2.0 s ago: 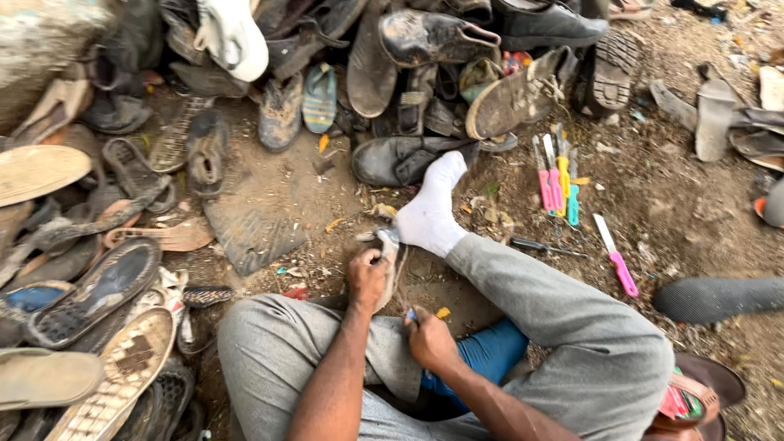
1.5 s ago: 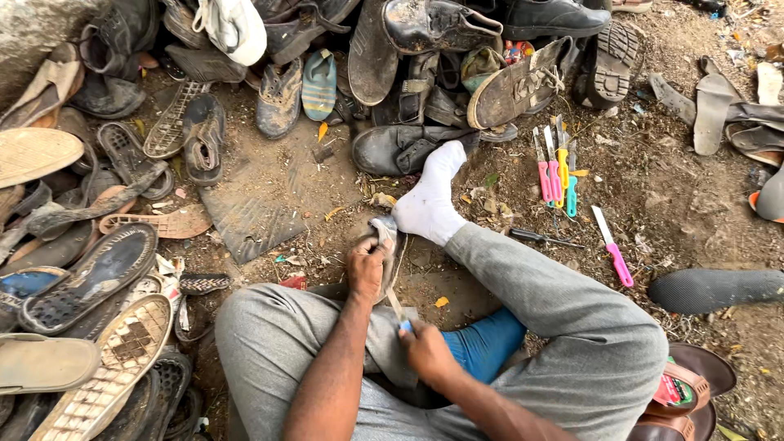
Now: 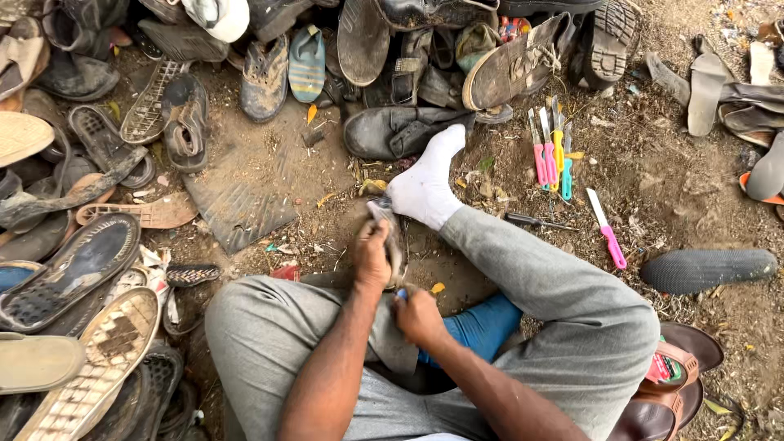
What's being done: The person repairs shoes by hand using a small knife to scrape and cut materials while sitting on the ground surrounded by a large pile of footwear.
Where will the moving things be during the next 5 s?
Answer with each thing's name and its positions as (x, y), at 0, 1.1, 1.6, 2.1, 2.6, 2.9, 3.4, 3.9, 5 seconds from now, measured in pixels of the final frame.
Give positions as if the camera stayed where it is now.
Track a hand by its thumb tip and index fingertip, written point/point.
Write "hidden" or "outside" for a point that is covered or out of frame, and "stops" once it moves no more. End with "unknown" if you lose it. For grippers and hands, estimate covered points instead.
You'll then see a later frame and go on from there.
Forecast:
blue-handled knife: (401, 292) (407, 259) (405, 285) (407, 296) (428, 311) (418, 309) (445, 302) (441, 315) (425, 289)
small worn brown-soled shoe: (391, 245) (387, 263) (388, 265) (398, 261) (407, 258) (407, 258) (401, 257) (402, 261) (392, 262)
grey shoe upper piece: hidden hidden hidden (357, 271) (375, 306) (373, 361) (385, 249) (387, 249) (297, 224)
left hand: (384, 224)/(387, 226) (380, 254)/(370, 249) (378, 263)/(364, 262) (366, 275)/(355, 275) (388, 308)/(375, 312) (371, 341)/(358, 340) (412, 280)/(402, 260) (408, 283)/(398, 262) (315, 233)/(307, 233)
right hand: (398, 301)/(402, 304) (413, 269)/(407, 249) (410, 304)/(397, 267) (414, 316)/(405, 293) (448, 337)/(430, 308) (434, 330)/(413, 302) (454, 310)/(450, 292) (451, 328)/(448, 311) (435, 311)/(427, 293)

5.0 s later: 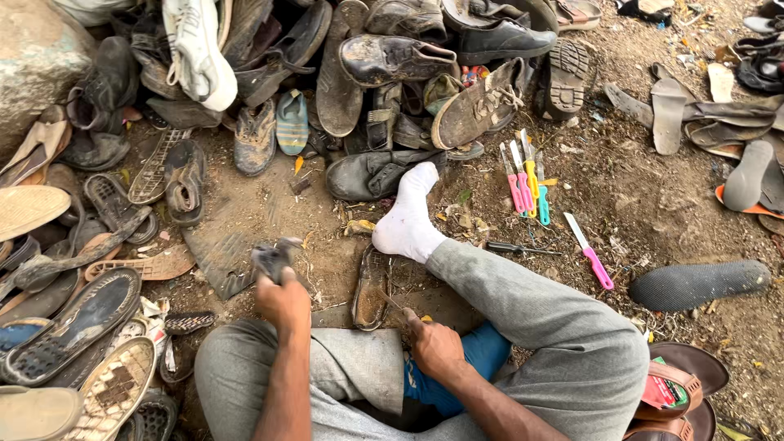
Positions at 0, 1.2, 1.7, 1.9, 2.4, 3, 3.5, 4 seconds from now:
blue-handled knife: (405, 314) (419, 291) (390, 316) (394, 310) (396, 305) (398, 300) (390, 284) (391, 282)
small worn brown-soled shoe: (371, 289) (337, 282) hidden hidden hidden hidden hidden hidden
dusty grey strapped sandal: (383, 116) (383, 116) (383, 116) (377, 108) (352, 100) (334, 283) (341, 273) (343, 274)
left hand: (291, 267)/(284, 268) (327, 289)/(329, 300) (312, 211)/(309, 205) (384, 142)/(367, 129) (324, 121)/(324, 117) (319, 261)/(325, 252) (364, 279)/(356, 262) (368, 273)/(362, 263)
right hand: (417, 335)/(408, 317) (426, 315)/(425, 295) (402, 334)/(399, 309) (405, 331)/(402, 305) (403, 325)/(403, 301) (400, 317)/(403, 297) (401, 294)/(397, 285) (397, 286)/(395, 276)

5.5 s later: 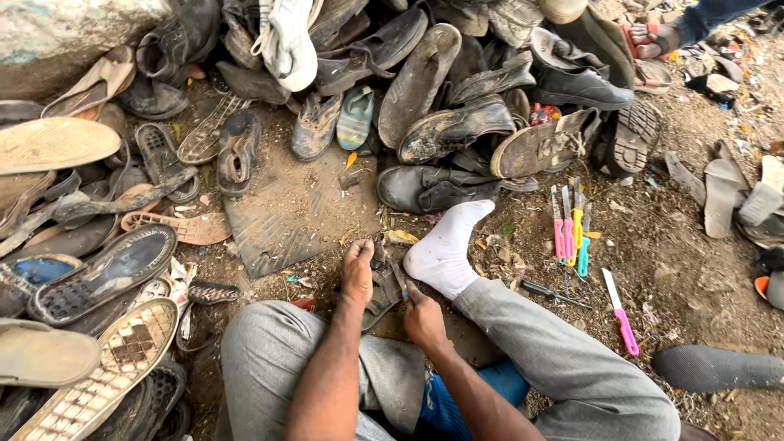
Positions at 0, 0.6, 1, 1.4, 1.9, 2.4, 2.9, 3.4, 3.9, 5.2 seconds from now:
blue-handled knife: (402, 285) (392, 287) (386, 284) (413, 292) (413, 297) (424, 307) (416, 313) (407, 314) (416, 298) (384, 276)
dusty grey strapped sandal: (381, 288) (378, 286) (373, 289) (383, 294) (385, 291) (388, 281) (386, 285) (390, 282) (393, 279) (401, 263)
small grey strap scrap: hidden (358, 251) (350, 255) (347, 224) (365, 226) stops
dark sandal strap piece: hidden hidden hidden hidden hidden hidden hidden hidden (372, 262) (355, 259)
left hand: (371, 244)/(374, 247) (346, 244)/(354, 244) (335, 245)/(338, 246) (362, 243)/(345, 250) (388, 311)/(378, 297) (404, 279)/(393, 276) (398, 279)/(392, 286) (391, 272)/(391, 281) (382, 274)/(368, 267) (361, 248)/(339, 242)
right hand: (407, 295)/(406, 284) (395, 297)/(395, 291) (392, 297)/(391, 289) (418, 307)/(419, 287) (420, 315)/(419, 298) (435, 325)/(433, 309) (423, 331)/(423, 316) (411, 325)/(411, 321) (418, 306)/(420, 287) (392, 301)/(394, 304)

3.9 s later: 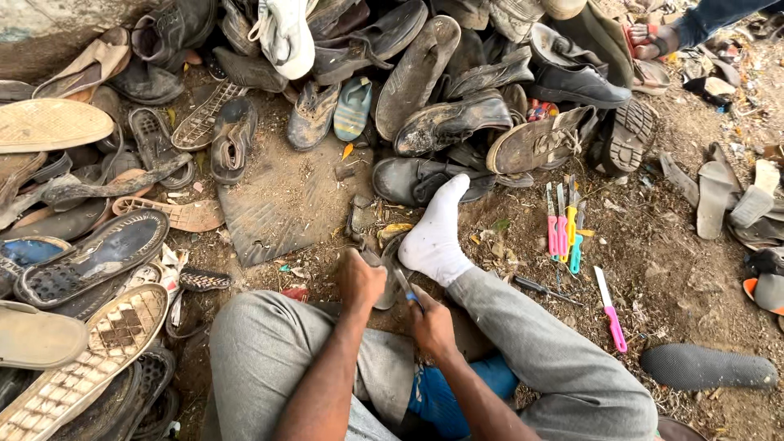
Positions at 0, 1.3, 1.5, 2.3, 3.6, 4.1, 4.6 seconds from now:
blue-handled knife: (408, 292) (378, 268) (381, 296) (409, 294) (448, 293) hidden hidden
dusty grey strapped sandal: (386, 272) (394, 256) (399, 271) (399, 271) (387, 271) hidden hidden
dark sandal strap piece: (365, 255) (348, 251) (318, 243) hidden hidden hidden hidden
left hand: (375, 266)/(361, 259) (354, 240)/(333, 234) (322, 228)/(298, 233) (573, 254)/(566, 229) (382, 274)/(365, 277) (295, 194)/(281, 199) (312, 193)/(304, 195)
right hand: (410, 299)/(412, 281) (385, 294)/(386, 297) (390, 320)/(389, 307) (416, 334)/(415, 323) (443, 311)/(449, 294) (372, 237)/(374, 219) (391, 194)/(389, 179)

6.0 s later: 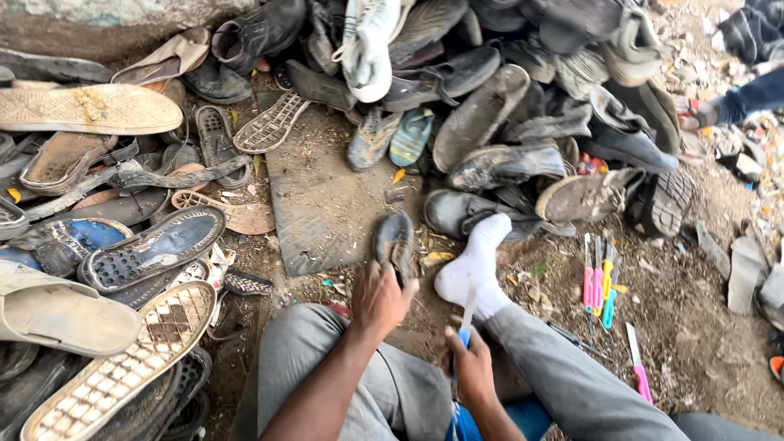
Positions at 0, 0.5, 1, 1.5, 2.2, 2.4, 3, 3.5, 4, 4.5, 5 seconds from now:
blue-handled knife: (466, 325) (495, 338) (466, 328) (445, 295) (447, 317) (453, 324) (444, 325) (436, 321) (429, 337) (424, 343) (436, 343)
small dusty black shoe: (393, 249) (409, 280) (415, 291) stops
left hand: (417, 285)/(387, 271) (411, 320)/(415, 283) (426, 309)/(419, 290) (431, 308)/(420, 294) (424, 303)/(419, 291) (431, 308)/(422, 291) (431, 312)/(424, 296) (430, 306)/(422, 299) (433, 294)/(426, 283) (427, 298)/(416, 283) (427, 294)/(413, 297)
right hand: (449, 331)/(449, 320) (493, 347)/(482, 333) (468, 348)/(470, 341) (449, 328)/(450, 314) (452, 349)/(454, 334) (456, 356)/(459, 349) (446, 333)/(446, 336) (435, 333)/(429, 337) (431, 338)/(427, 339) (420, 342)/(415, 351) (432, 346)/(425, 351)

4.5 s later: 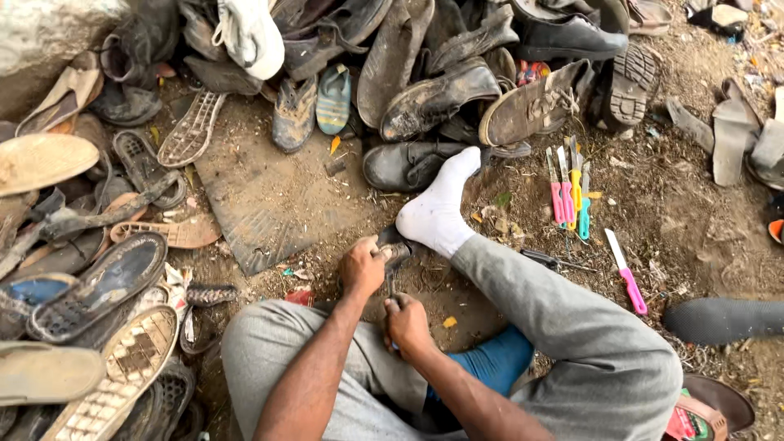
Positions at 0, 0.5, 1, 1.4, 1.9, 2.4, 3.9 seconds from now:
blue-handled knife: (392, 300) (403, 297) (414, 295) (415, 282) (408, 272) (403, 289) (406, 328)
left hand: (388, 256)/(376, 245) (389, 253)/(377, 259) (391, 268)/(384, 241) (407, 256)/(393, 251) (406, 254)/(391, 250) (400, 250)/(389, 255) (403, 292)/(386, 282)
right hand: (387, 301)/(385, 310) (399, 302)/(395, 307) (417, 307)/(414, 316) (413, 293)/(409, 305) (406, 281)/(405, 280) (400, 295)/(400, 295) (401, 328)/(393, 332)

